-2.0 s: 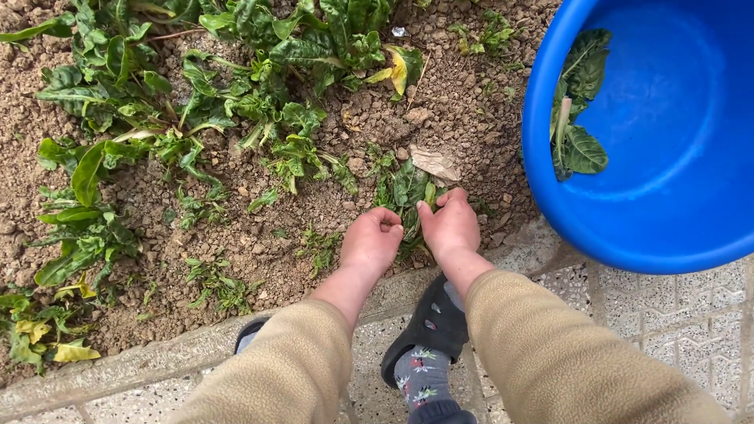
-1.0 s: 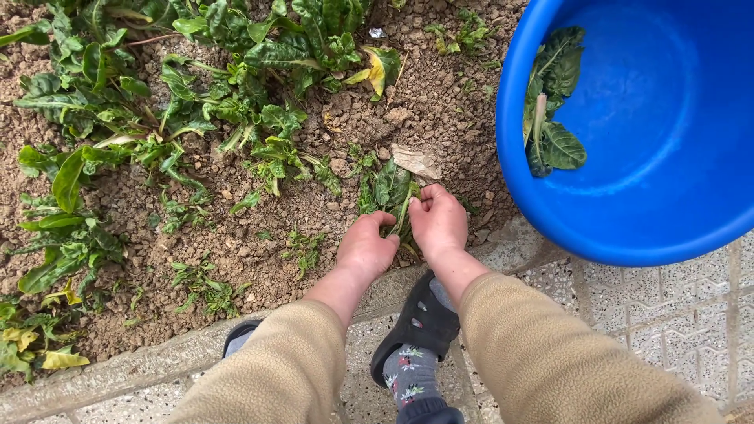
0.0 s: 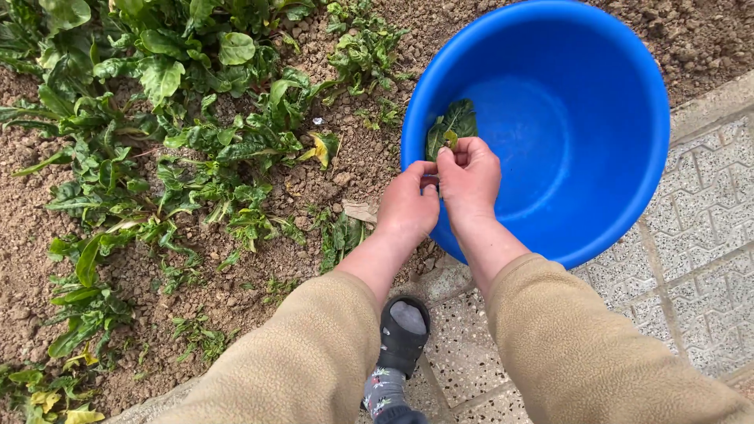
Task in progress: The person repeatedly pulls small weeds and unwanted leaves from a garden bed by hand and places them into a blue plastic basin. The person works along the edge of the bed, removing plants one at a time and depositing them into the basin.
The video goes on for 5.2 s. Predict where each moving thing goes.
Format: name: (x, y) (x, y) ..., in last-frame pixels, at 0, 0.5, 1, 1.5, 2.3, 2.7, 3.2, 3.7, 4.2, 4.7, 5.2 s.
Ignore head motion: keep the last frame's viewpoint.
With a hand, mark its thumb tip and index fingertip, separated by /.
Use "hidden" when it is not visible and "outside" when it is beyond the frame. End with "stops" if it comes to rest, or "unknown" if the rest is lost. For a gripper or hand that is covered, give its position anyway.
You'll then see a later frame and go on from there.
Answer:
small narrow green leaf with stalk: (449, 139) (469, 148) (468, 151) (468, 151) (468, 151) (468, 151) (468, 151) (468, 151) (468, 151) hidden hidden
bunch of green leaves with pale stalks: (342, 238) (342, 238) (342, 238) (342, 238) (327, 242) (318, 242) (305, 251) (308, 252) (328, 184) (445, 119) (464, 116)
left hand: (431, 188)/(442, 172) (449, 185)/(455, 168) (338, 199)/(347, 191) (342, 281)/(327, 268) (330, 266)/(314, 259) (309, 268)/(297, 255) (305, 279)/(290, 278) (300, 281)/(293, 271) (321, 220)/(313, 208) (430, 159)/(428, 141) (463, 151)/(453, 126)
right hand: (448, 152)/(447, 153) (465, 163)/(474, 158) (396, 166)/(394, 162) (357, 265)/(370, 252) (325, 273)/(327, 269) (314, 268)/(323, 266) (290, 276)/(311, 274) (304, 279)/(311, 273) (322, 218)/(328, 212) (437, 154)/(441, 149) (470, 140)/(475, 135)

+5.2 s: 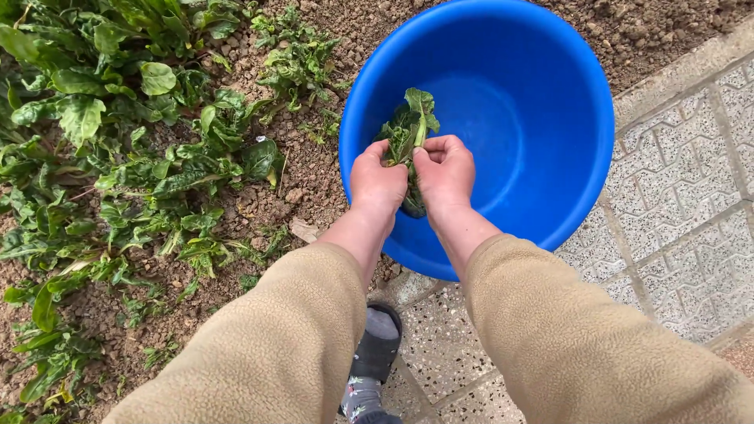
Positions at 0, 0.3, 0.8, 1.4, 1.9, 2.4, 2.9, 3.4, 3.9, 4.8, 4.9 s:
bunch of green leaves with pale stalks: (409, 127) (410, 132) (408, 148) stops
handful of thin green sprigs: hidden hidden hidden (262, 281) (262, 281) (242, 279) (228, 270) (244, 257) (291, 248) (264, 236) (273, 207)
clump of dark crinkled leaves: (335, 270) (335, 270) (335, 270) (335, 270) (335, 270) (334, 261) (312, 271) (313, 275) (316, 276) (305, 260) (316, 239)
left hand: (407, 168)/(396, 140) (414, 165)/(399, 133) (350, 163)/(358, 142) (274, 267)/(271, 266) (307, 285)/(278, 284) (271, 296)/(267, 298) (237, 283)/(239, 281) (258, 271)/(250, 261) (278, 255)/(287, 244) (259, 258)/(250, 252) (269, 233)/(259, 223)
right hand: (417, 152)/(421, 147) (425, 145)/(427, 139) (403, 160)/(403, 158) (327, 250)/(335, 247) (326, 284)/(349, 261) (325, 275)/(346, 258) (312, 288)/(317, 267) (313, 288)/(316, 271) (311, 288)/(315, 267) (295, 278)/(299, 258) (302, 259)/(308, 235)

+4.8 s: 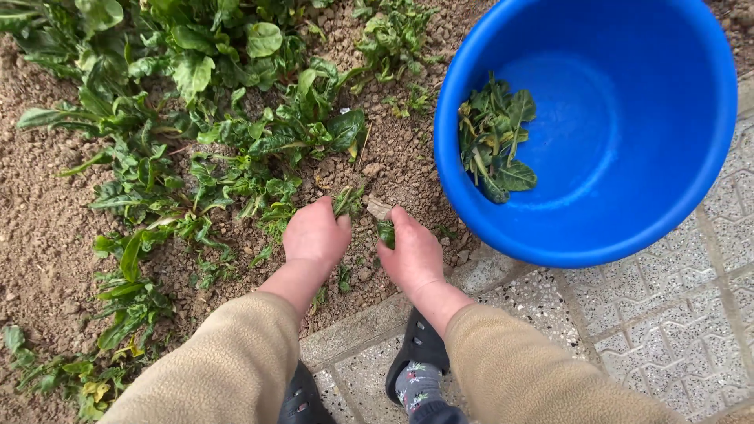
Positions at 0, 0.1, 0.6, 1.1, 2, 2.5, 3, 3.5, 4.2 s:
handful of thin green sprigs: (349, 203) (366, 170) (490, 107) (487, 129) (487, 129) hidden hidden hidden hidden
clump of dark crinkled leaves: (385, 232) (400, 210) (540, 122) (519, 116) (519, 116) hidden hidden hidden hidden
small green weed sprig: hidden hidden hidden hidden hidden hidden hidden (331, 201) (352, 215)
left hand: (346, 223)/(333, 218) (365, 194)/(350, 186) (508, 131)/(486, 131) (559, 130)/(528, 126) (326, 299)/(338, 299) (233, 287)/(250, 282) (232, 261)/(245, 252) (242, 258)/(255, 250) (258, 252)/(270, 244)
right hand: (382, 244)/(387, 225) (395, 223)/(402, 200) (539, 127)/(555, 108) (550, 127)/(561, 115) (387, 225)/(388, 222) (327, 223)/(319, 223) (315, 216)/(312, 203) (308, 218)/(315, 221) (336, 193)/(333, 192)

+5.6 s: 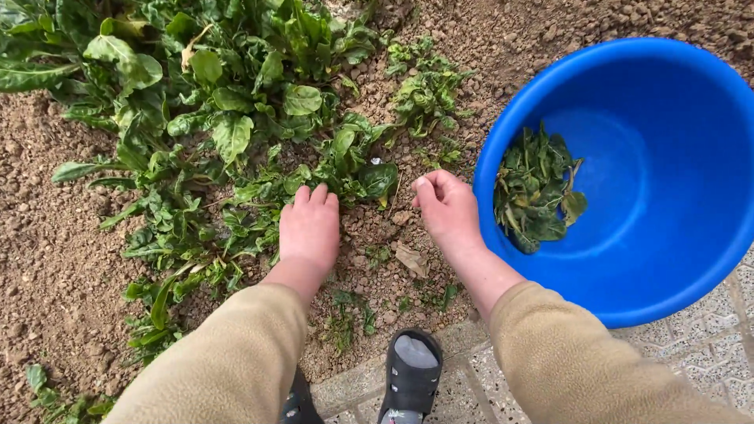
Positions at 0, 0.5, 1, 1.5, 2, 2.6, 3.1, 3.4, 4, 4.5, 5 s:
narrow dark crinkled leaf: hidden hidden (334, 196) (340, 197) (338, 199) (308, 253) (290, 259) (310, 253) (554, 212) hidden hidden
broad dark green leaf: (378, 179) (378, 179) (378, 179) (368, 182) (370, 193) (375, 211) (380, 229) (385, 244) (572, 238) hidden hidden
left hand: (325, 219)/(331, 202) (336, 214)/(331, 213) (337, 208)/(334, 215) (340, 207)/(345, 212) (336, 210)/(347, 215) (304, 223)/(317, 231) (284, 229)/(297, 233) (306, 227)/(317, 227) (555, 213)/(553, 214) (447, 233)/(453, 228) (346, 256)/(353, 261)
right hand: (420, 182)/(411, 187) (403, 200)/(390, 199) (387, 194)/(375, 191) (379, 206)/(371, 188) (368, 220)/(378, 193) (357, 208)/(371, 209) (369, 210)/(361, 222) (380, 212)/(368, 224) (584, 185)/(575, 185) (515, 170)/(507, 164) (377, 197)/(374, 178)

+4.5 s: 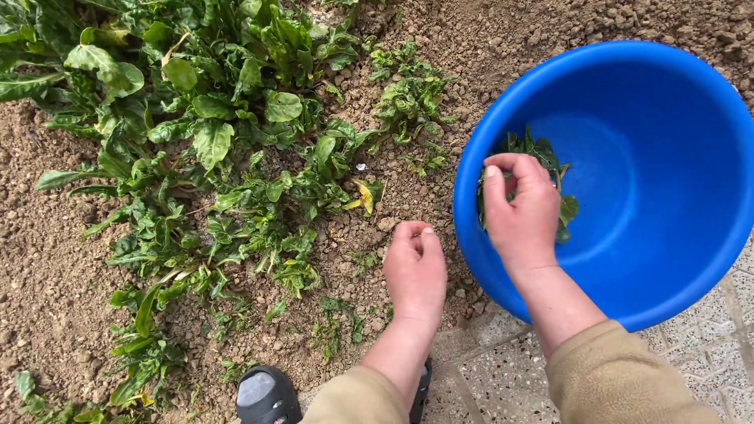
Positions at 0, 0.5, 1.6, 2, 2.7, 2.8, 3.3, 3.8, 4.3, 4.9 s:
yellow wilted leaf: (365, 198) (361, 193) (348, 212) (345, 256) (350, 256) (351, 259) (382, 265) (522, 258) (553, 226) (553, 226)
small light green leaf: hidden hidden (295, 243) (312, 241) (292, 251) (283, 253) (288, 238) (509, 243) hidden hidden
left hand: (428, 234)/(435, 229) (329, 259)/(337, 264) (278, 264)/(287, 257) (317, 254)/(322, 254) (297, 267)/(310, 273) (287, 268)/(300, 274) (297, 257)/(310, 263) (508, 262)/(504, 267) (529, 295)/(538, 279) (299, 322)/(314, 289)
right hand: (496, 170)/(488, 164) (362, 198)/(360, 179) (339, 214)/(339, 220) (334, 233)/(325, 247) (339, 236)/(329, 250) (341, 237)/(333, 249) (371, 234)/(367, 239) (528, 233)/(532, 230) (629, 218)/(624, 207) (392, 221)/(387, 219)

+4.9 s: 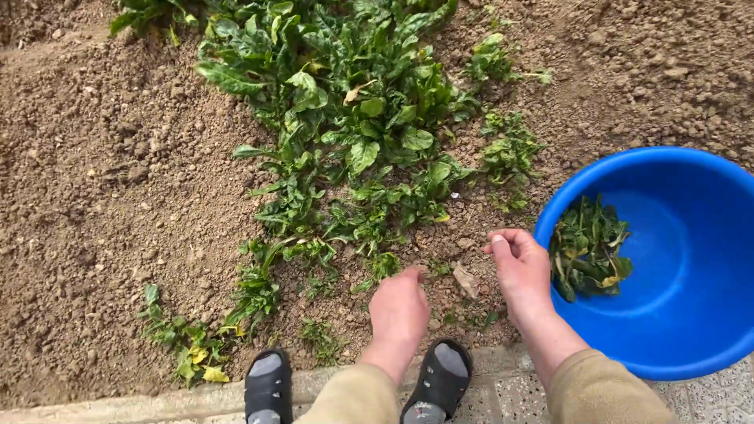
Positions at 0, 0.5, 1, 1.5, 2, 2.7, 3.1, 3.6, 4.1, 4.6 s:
long smooth green leaf with pale stalk: (270, 256) (270, 256) (278, 248) (284, 263) (300, 272) (294, 299) (294, 302) (292, 306) (282, 301) (288, 291)
small dark green leaf: hidden hidden hidden hidden hidden hidden hidden (255, 267) (238, 270) (272, 278)
left hand: (412, 291)/(422, 272) (284, 298)/(290, 300) (247, 285)/(258, 259) (260, 296)/(274, 291) (213, 265)/(224, 262) (268, 285)/(265, 284) (262, 285)/(263, 286) (260, 285)/(262, 291) (236, 258)/(242, 266) (264, 262)/(276, 268)
right hand: (495, 237)/(490, 235) (350, 254)/(344, 253) (290, 241)/(293, 243) (291, 237)/(288, 244) (308, 251)/(303, 255) (295, 264)/(289, 273) (296, 268)/(290, 276) (294, 272)/(288, 279) (288, 266)/(282, 274) (306, 261)/(297, 264)

